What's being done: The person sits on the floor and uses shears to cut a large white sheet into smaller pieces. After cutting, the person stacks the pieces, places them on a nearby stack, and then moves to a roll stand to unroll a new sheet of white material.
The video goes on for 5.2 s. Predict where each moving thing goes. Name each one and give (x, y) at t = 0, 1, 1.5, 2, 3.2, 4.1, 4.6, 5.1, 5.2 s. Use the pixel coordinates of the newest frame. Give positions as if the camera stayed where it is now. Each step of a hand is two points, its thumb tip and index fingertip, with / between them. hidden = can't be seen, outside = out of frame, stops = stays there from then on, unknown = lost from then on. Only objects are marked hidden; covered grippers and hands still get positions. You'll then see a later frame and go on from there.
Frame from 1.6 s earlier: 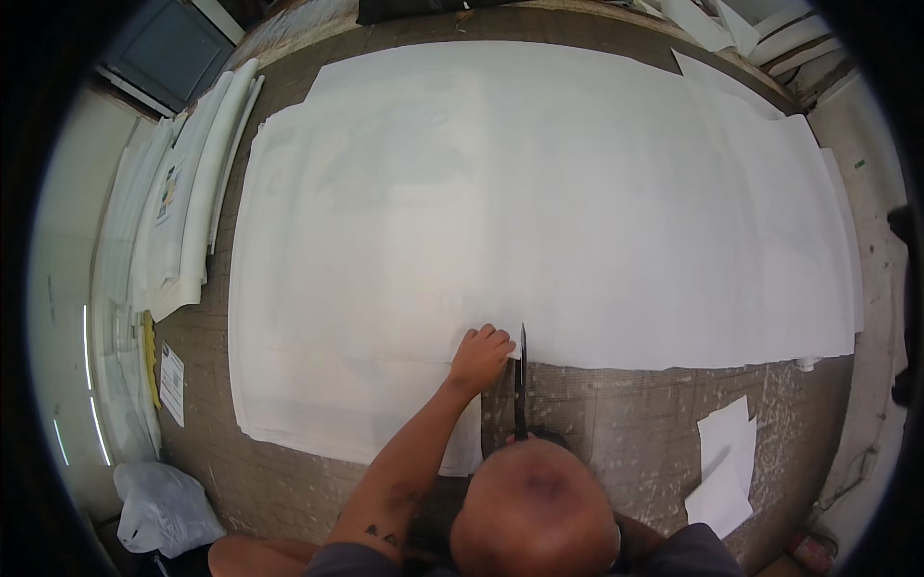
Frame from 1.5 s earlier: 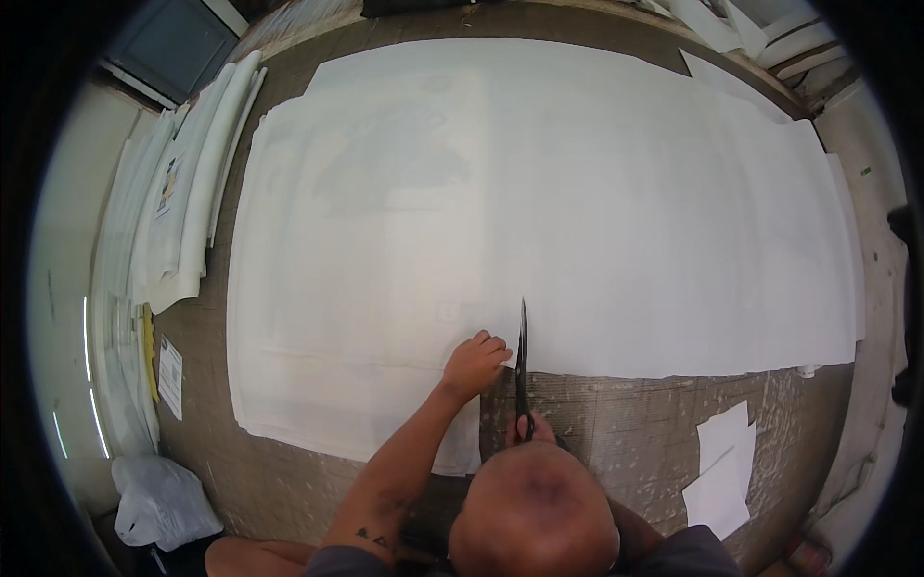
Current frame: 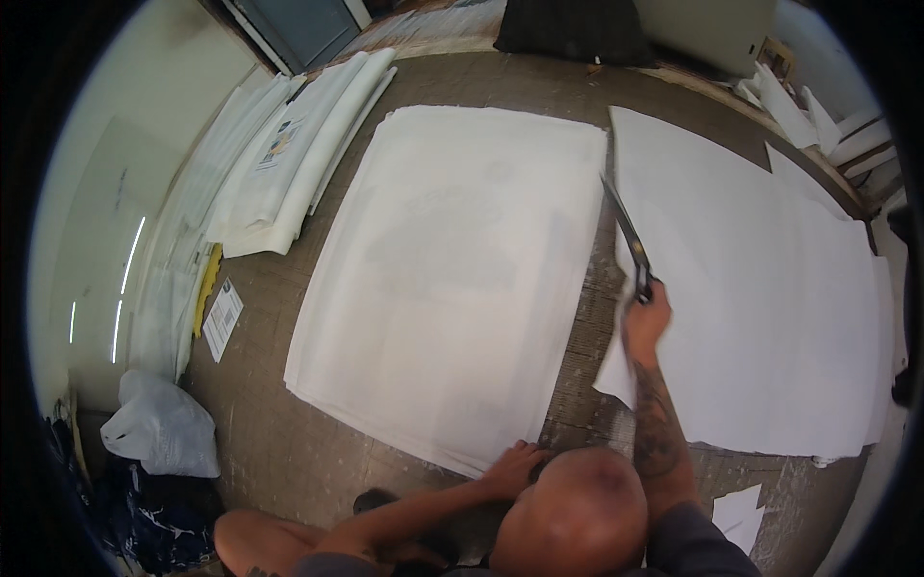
large black shears: (635, 248) (602, 425) (599, 384) (630, 185) (677, 304) (543, 291) (614, 450) (588, 423) (584, 419)
large white paper sheet: (736, 288) (653, 261) (648, 271) (721, 297) (737, 309) (639, 283) (633, 260) stops
cut white sheet marked 10: hidden hidden hidden (473, 279) (442, 293) (373, 320) hidden hidden hidden
left hand: (539, 471)/(546, 448) (567, 405)/(578, 384) (565, 421)/(573, 416) (509, 518)/(523, 510) (513, 469)/(516, 461) (577, 386)/(572, 383) (444, 340)/(426, 343) (570, 387)/(582, 364) (569, 382)/(580, 368)
right hand: (635, 302)/(637, 292) (593, 486)/(588, 487) (599, 410)/(584, 419) (624, 206)/(617, 214) (651, 332)/(669, 323) (562, 346)/(557, 342) (600, 536)/(595, 532) (582, 492)/(570, 494) (579, 482)/(566, 485)

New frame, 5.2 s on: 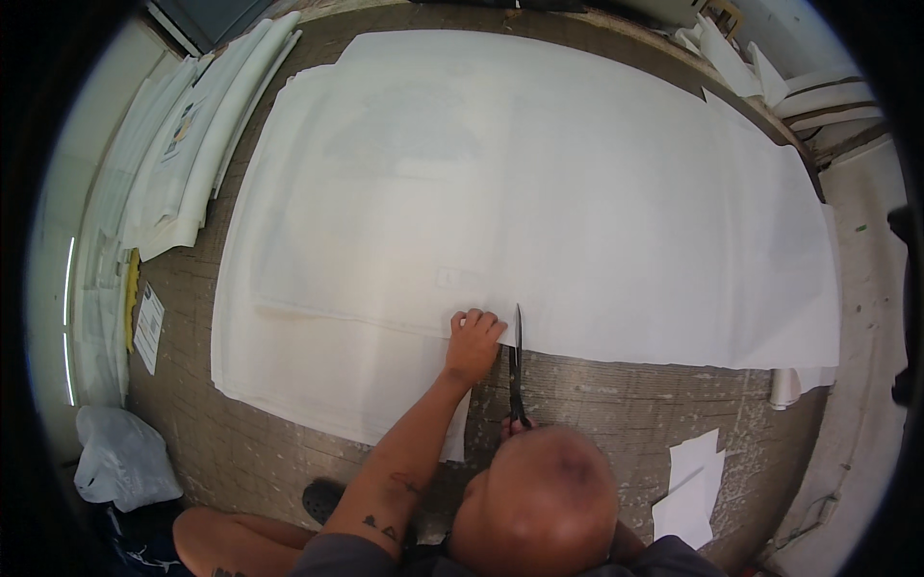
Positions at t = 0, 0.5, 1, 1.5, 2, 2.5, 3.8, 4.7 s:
large black shears: (517, 378) (523, 287) (537, 98) (531, 355) (407, 222) (543, 408) (572, 94) (545, 170)
large white paper sheet: (556, 202) (551, 212) (680, 236) (666, 241) (616, 227) (563, 199) (692, 279) (684, 239)
cut white sheet with faint print: hidden hidden (370, 240) (348, 238) (296, 247) hidden hidden hidden
cut white sheet with faint number: hidden hidden hidden hidden hidden hidden (383, 259) (358, 242)
left hand: (494, 341)/(504, 325) (487, 382)/(499, 372) (455, 479)/(460, 474) (457, 436)/(456, 421) (536, 381)/(524, 366) (363, 312)/(355, 312) (470, 482)/(476, 480) (521, 424)/(520, 390)
right hand: (522, 445)/(509, 449) (521, 311)/(517, 330) (527, 116)/(525, 126) (555, 379)/(566, 356) (436, 286)/(435, 279) (547, 469)/(544, 471) (564, 104)/(560, 116) (539, 235)/(542, 221)

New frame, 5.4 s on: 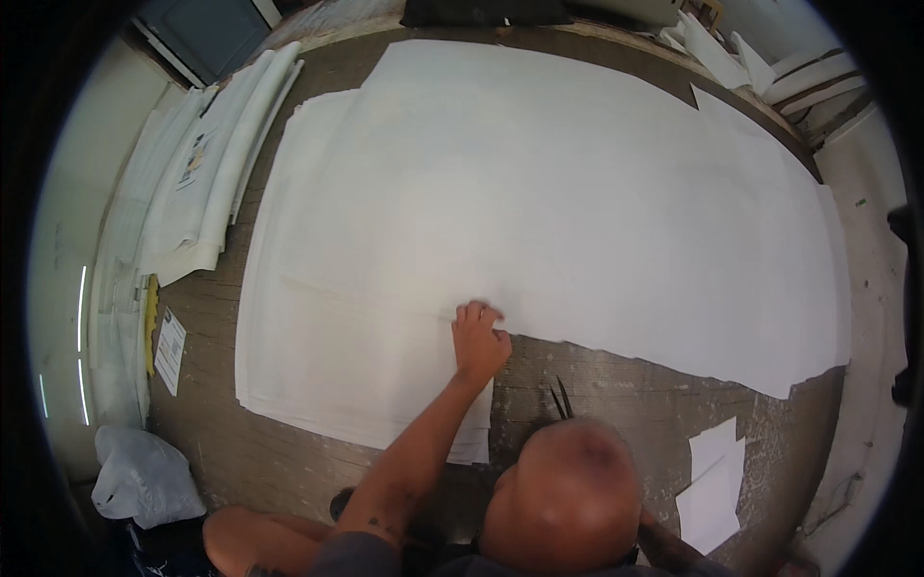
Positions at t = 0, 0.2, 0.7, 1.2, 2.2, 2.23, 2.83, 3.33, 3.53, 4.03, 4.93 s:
large black shears: (563, 407) (553, 393) (516, 378) (539, 298) (572, 338) (574, 313) (487, 320) (556, 392) (523, 369) (533, 276) (561, 362)
large white paper sheet: (570, 202) (567, 197) (561, 199) (580, 225) (681, 256) (684, 248) (578, 214) (558, 196) (561, 193) (595, 209) (680, 255)
cut white sheet with faint print: hidden hidden hidden hidden (368, 259) (362, 260) (286, 270) hidden hidden hidden hidden
left hand: (494, 332)/(493, 318) (496, 312)/(502, 280) (500, 329)/(503, 325) (508, 411)/(516, 403) (510, 440)/(508, 432) (520, 441)/(517, 432) (479, 338)/(484, 340) (510, 365)/(508, 345) (499, 333)/(503, 307) (507, 391)/(517, 379) (495, 425)/(494, 422)
right hand: (591, 468)/(590, 464) (569, 445)/(562, 449) (517, 411)/(505, 416) (537, 319)/(530, 334) (593, 361)/(597, 345) (598, 340)/(600, 327) (516, 373)/(515, 366) (561, 464)/(556, 465) (536, 436)/(529, 438) (528, 288)/(524, 299) (579, 388)/(593, 364)

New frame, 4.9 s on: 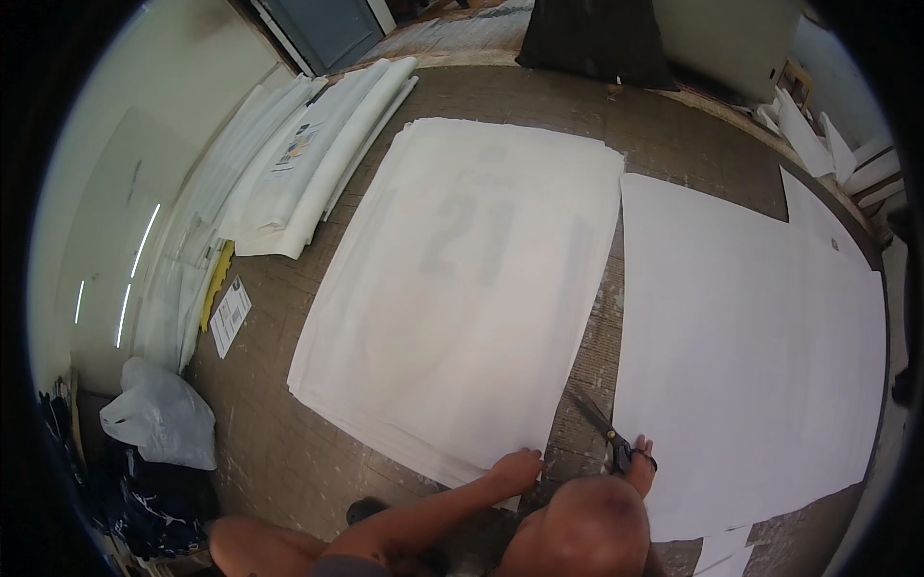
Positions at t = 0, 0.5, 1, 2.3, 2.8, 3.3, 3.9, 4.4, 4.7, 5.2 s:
large black shears: (609, 433) (582, 259) (597, 466) (629, 227) (626, 421) (656, 283) (573, 332) (562, 236) (590, 364) (600, 461)
large white paper sheet: (744, 353) (704, 313) (654, 287) (737, 346) (736, 344) (749, 316) (686, 322) (673, 299) (627, 292) (624, 291)
cut white sheet marked 21: (462, 288) (422, 295) hidden hidden hidden hidden hidden hidden hidden hidden
cut white sheet with faint print: hidden hidden hidden (481, 310) (463, 289) (457, 296) (441, 328) (411, 308) hidden hidden
left hand: (532, 477)/(532, 475) (596, 496)/(602, 485) (484, 368)/(486, 371) (518, 545)/(523, 545) (523, 444)/(526, 443) (535, 438)/(531, 421) (313, 356)/(299, 363) (516, 434)/(517, 415) (528, 383)/(523, 380) (525, 405)/(523, 371)
right hand: (619, 461)/(638, 442) (586, 321)/(587, 310) (589, 533)/(590, 517) (631, 238)/(624, 255) (616, 449)/(647, 429) (657, 343)/(663, 334) (587, 370)/(598, 359) (552, 295)/(555, 294) (584, 416)/(584, 412) (582, 533)/(578, 534)

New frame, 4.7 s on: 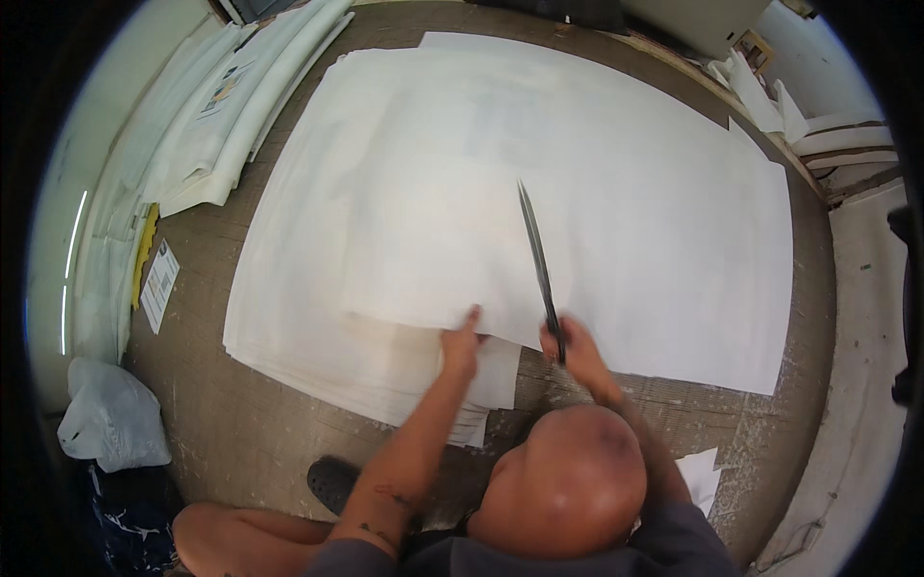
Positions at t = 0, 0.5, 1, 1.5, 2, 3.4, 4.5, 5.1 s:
large black shears: (544, 281) (560, 387) (528, 368) (575, 159) (589, 327) (565, 388) (567, 251) (599, 172)
large white paper sheet: (577, 209) (575, 207) (579, 201) (675, 255) (675, 270) (554, 189) (576, 229) (654, 247)
cut white sheet marked 19: hidden hidden hidden (424, 229) (403, 227) hidden hidden hidden
left hand: (477, 308)/(471, 307) (477, 331)/(473, 293) (509, 336)/(523, 326) (507, 468)/(512, 462) (480, 423)/(487, 414) (460, 315)/(455, 335) (515, 400)/(525, 393) (479, 446)/(485, 440)
right hand: (543, 337)/(542, 332) (554, 464)/(549, 466) (528, 409)/(516, 416) (575, 160)/(563, 182) (582, 360)/(611, 336) (569, 454)/(557, 460) (565, 268)/(551, 289) (570, 214)/(588, 213)

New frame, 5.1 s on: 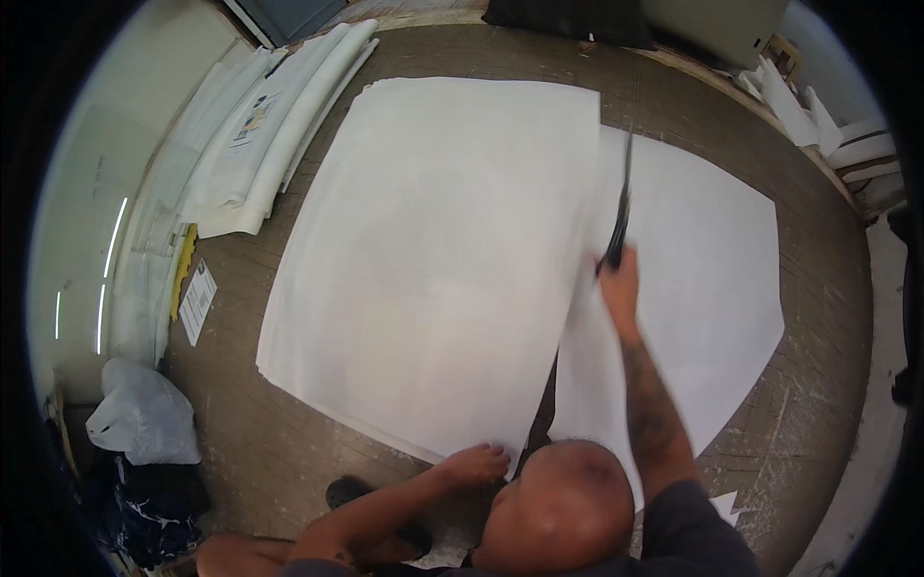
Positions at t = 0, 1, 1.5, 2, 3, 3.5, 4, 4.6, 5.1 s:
large black shears: (622, 209) (639, 283) (668, 467) (680, 410) (616, 453) stops
large white paper sheet: (679, 288) (625, 254) (608, 244) (451, 275) (439, 284) (438, 272) (451, 265) (390, 285) (379, 287)
cut white sheet with faint print: (440, 260) (378, 204) (378, 204) hidden hidden hidden hidden hidden hidden
left hand: (492, 479)/(499, 473) (450, 277)/(468, 268) (439, 256)/(422, 240) (311, 357)/(299, 343) (335, 387)/(334, 388) (329, 387)/(317, 382) (353, 381)/(358, 376) (299, 355)/(271, 350) (286, 367)/(278, 369)
right hand: (592, 253)/(611, 252) (608, 317)/(608, 322) (647, 478)/(654, 482) (658, 450)/(670, 441) (600, 347)/(619, 339) (565, 359)/(600, 331) (569, 357)/(602, 332) (520, 395)/(532, 352) (521, 474)/(484, 429)

